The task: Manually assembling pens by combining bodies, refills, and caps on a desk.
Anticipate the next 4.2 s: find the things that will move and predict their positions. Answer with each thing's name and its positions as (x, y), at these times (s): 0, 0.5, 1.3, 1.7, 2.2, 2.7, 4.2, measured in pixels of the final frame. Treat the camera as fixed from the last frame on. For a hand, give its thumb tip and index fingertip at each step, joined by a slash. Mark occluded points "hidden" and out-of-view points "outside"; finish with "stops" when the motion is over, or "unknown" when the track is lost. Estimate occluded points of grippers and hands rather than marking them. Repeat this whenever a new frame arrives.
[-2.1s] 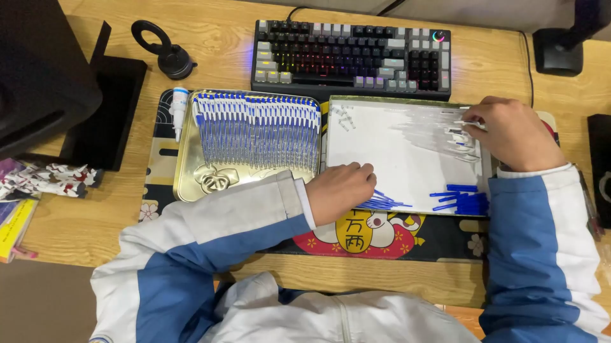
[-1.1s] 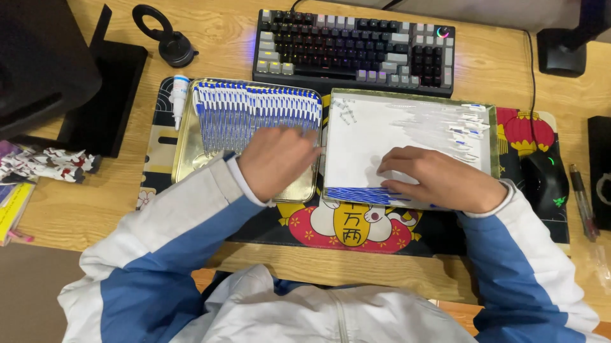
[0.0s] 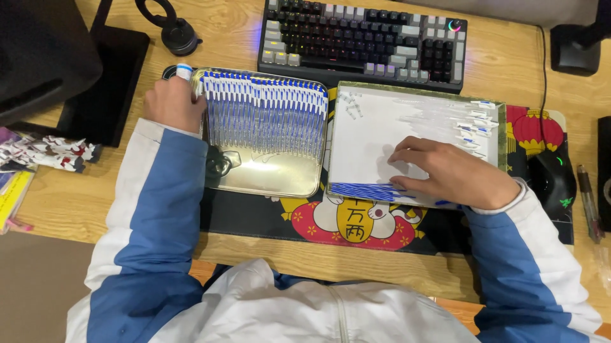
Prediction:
clear pen with white clip: hidden hidden (362, 130) (390, 119) (395, 128) (392, 130) (383, 130)
blue pen plunger cap: hidden hidden (398, 120) (423, 103) (424, 112) (412, 108) (407, 108)
left hand: (202, 99)/(187, 104) (191, 102)/(183, 104) (361, 139)/(386, 117) (378, 130)/(406, 93) (386, 141)/(412, 107) (363, 168)/(397, 113) (351, 153)/(392, 113)
right hand: (396, 183)/(390, 162) (396, 181)/(392, 162) (374, 181)/(362, 174) (393, 190)/(386, 183) (392, 184)/(388, 179) (368, 180)/(378, 185) (411, 161)/(413, 189)

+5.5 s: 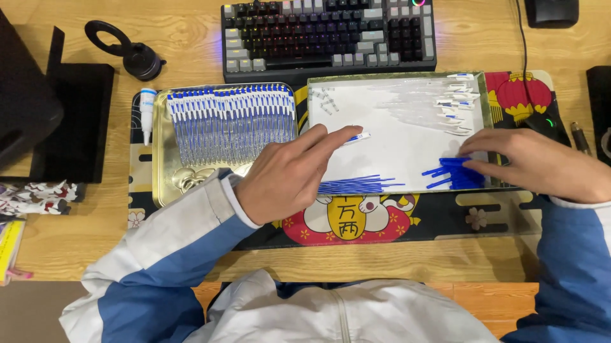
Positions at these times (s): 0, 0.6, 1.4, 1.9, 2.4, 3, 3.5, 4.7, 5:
clear pen with white clip: (336, 146) (329, 131) (311, 121) hidden hidden (364, 120) (426, 94) (415, 85) (417, 87)
thin blue ink refill: hidden hidden (393, 126) (358, 178) (356, 177) (364, 175) stops
left hand: (319, 156)/(355, 130) (319, 140)/(352, 134) (294, 133)/(348, 108) (291, 120)/(322, 97) (296, 105)/(324, 70) (363, 130)/(383, 76) (347, 127)/(363, 78) (184, 93)/(176, 95) (165, 107)/(166, 114)
right hand: (468, 166)/(458, 153) (364, 144)/(352, 134) (431, 127)/(424, 120) (374, 173)/(369, 170) (373, 168)/(373, 166) (375, 125)/(369, 114) (452, 99)/(452, 92) (445, 90)/(447, 81) (446, 87)/(449, 88)

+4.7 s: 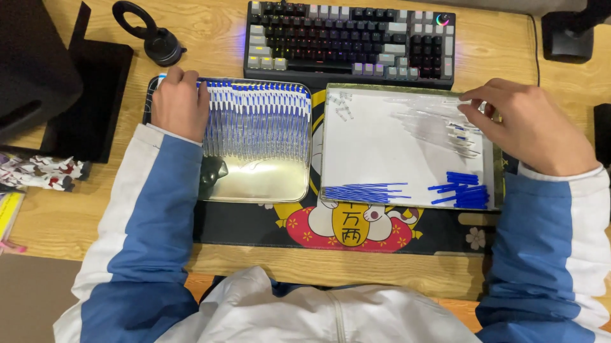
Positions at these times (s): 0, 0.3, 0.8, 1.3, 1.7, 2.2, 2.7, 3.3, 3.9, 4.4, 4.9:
clear pen with white clip: hidden hidden (183, 99) (195, 75) (354, 107) (356, 115) (360, 118) (355, 119) (380, 146) (372, 158) (344, 142)
blue pen plunger cap: hidden hidden hidden (202, 49) (384, 85) (385, 89) (386, 96) (381, 93) (404, 127) (424, 155) (460, 168)
left hand: (203, 83)/(195, 83) (181, 94)/(182, 101) (180, 100)/(175, 99) (196, 64)/(201, 44) (353, 114)/(376, 77) (357, 127)/(374, 90) (353, 134)/(378, 97) (342, 153)/(372, 104) (356, 163)/(403, 142) (335, 168)/(404, 155) (331, 159)/(378, 138)
right hand: (465, 110)/(467, 102) (467, 108)/(468, 109) (458, 113)/(462, 110) (432, 132)/(432, 122) (363, 175)/(375, 171) (358, 179)/(372, 185) (354, 185)/(371, 190) (348, 176)/(359, 189) (407, 124)/(427, 172) (431, 156)/(433, 172) (468, 175)/(460, 166)

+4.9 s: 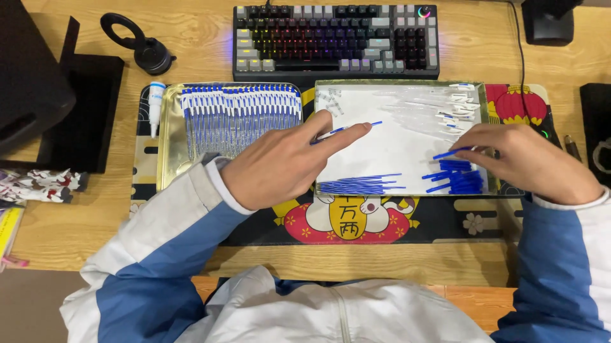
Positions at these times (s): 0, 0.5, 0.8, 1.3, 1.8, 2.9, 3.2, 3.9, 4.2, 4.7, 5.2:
clear pen with white clip: (331, 133) (328, 151) (330, 160) (318, 156) hidden (355, 146) (400, 105) (425, 100) (415, 99) stops
thin blue ink refill: (355, 128) (347, 148) (349, 159) (367, 153) (368, 151) (359, 173) stops
left hand: (320, 151)/(363, 126) (315, 165)/(365, 148) (324, 167)/(358, 161) (318, 162)/(349, 156) (300, 125)/(326, 109) (357, 163)/(386, 106) (346, 160)/(394, 124) (325, 151)/(365, 117) (256, 112)/(261, 84) (182, 107)/(174, 111) (174, 107)/(169, 101)
right hand: (457, 159)/(449, 151) (428, 161)/(424, 137) (372, 168)/(368, 162) (384, 156)/(381, 156) (400, 158)/(394, 152) (371, 150)/(372, 143) (429, 106)/(434, 98) (446, 109)/(456, 101) (432, 114)/(438, 109) (434, 114)/(440, 114) (425, 125)/(429, 118)

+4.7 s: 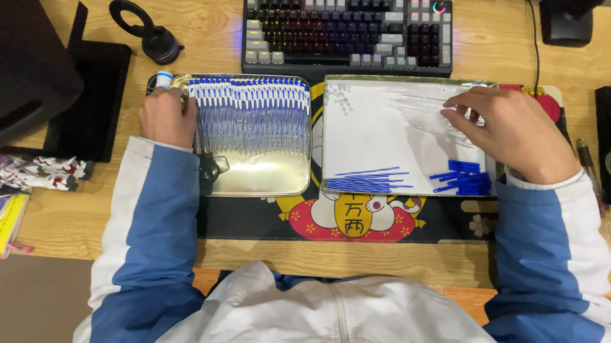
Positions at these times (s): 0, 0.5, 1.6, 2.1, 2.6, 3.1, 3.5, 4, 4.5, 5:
clear pen with white clip: (187, 107) (182, 98) (369, 95) (372, 89) (371, 93) (381, 122) (347, 141) (331, 149) stops
blue pen plunger cap: hidden (184, 72) (404, 71) (398, 61) (393, 60) (424, 100) (451, 136) (465, 154) stops
thin blue ink refill: hidden hidden hidden hidden hidden hidden (379, 135) (355, 147) (361, 148) (351, 154)
left hand: (190, 98)/(181, 102) (182, 97)/(177, 91) (362, 106)/(384, 80) (349, 121)/(378, 70) (348, 141)/(377, 74) (347, 138)/(405, 104) (325, 148)/(367, 128) (317, 157)/(352, 140) (323, 156)/(357, 141) (319, 151)/(359, 151)
right hand: (448, 114)/(454, 114) (438, 125)/(443, 118) (360, 158)/(372, 163) (354, 153)/(375, 161) (353, 151)/(376, 162) (429, 88)/(428, 140) (467, 133)/(463, 146) (526, 150)/(525, 117) unknown

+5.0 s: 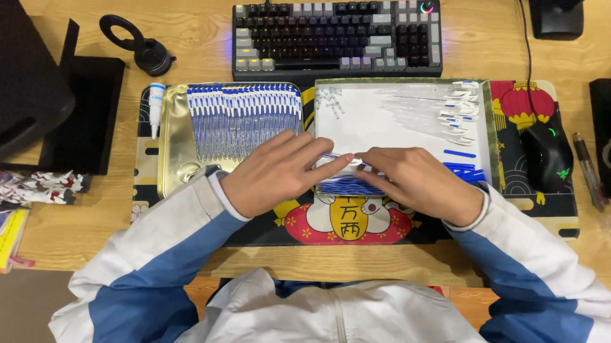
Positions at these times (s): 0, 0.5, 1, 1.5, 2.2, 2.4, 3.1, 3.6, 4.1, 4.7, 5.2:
clear pen with white clip: (327, 156) (307, 145) hidden hidden (394, 120) (441, 93) (426, 95) (424, 93) hidden hidden hidden
clear pen with white clip: hidden (194, 119) (194, 119) (194, 119) (194, 119) (194, 119) (190, 116) (187, 114) (241, 101) (353, 121) (353, 117)
thin blue ink refill: (344, 157) (378, 139) (361, 172) (360, 169) (360, 169) (360, 169) (360, 169) (360, 169) (360, 169) hidden hidden
left hand: (311, 156)/(349, 155) (295, 154)/(347, 135) (293, 133)/(335, 111) (304, 114)/(333, 92) (355, 145)/(368, 91) (311, 127)/(323, 82) (192, 97)/(182, 92) (187, 112)/(179, 109) (258, 105)/(248, 99) (349, 131)/(359, 101) (351, 130)/(367, 102)
right hand: (360, 180)/(357, 163) (418, 152)/(401, 138) (395, 176)/(385, 166) (394, 176)/(384, 166) (420, 123)/(416, 111) (459, 98)/(457, 90) (451, 101)/(456, 90) (450, 102)/(452, 92) (393, 143)/(384, 132) (348, 188)/(352, 183) (346, 181)/(354, 182)

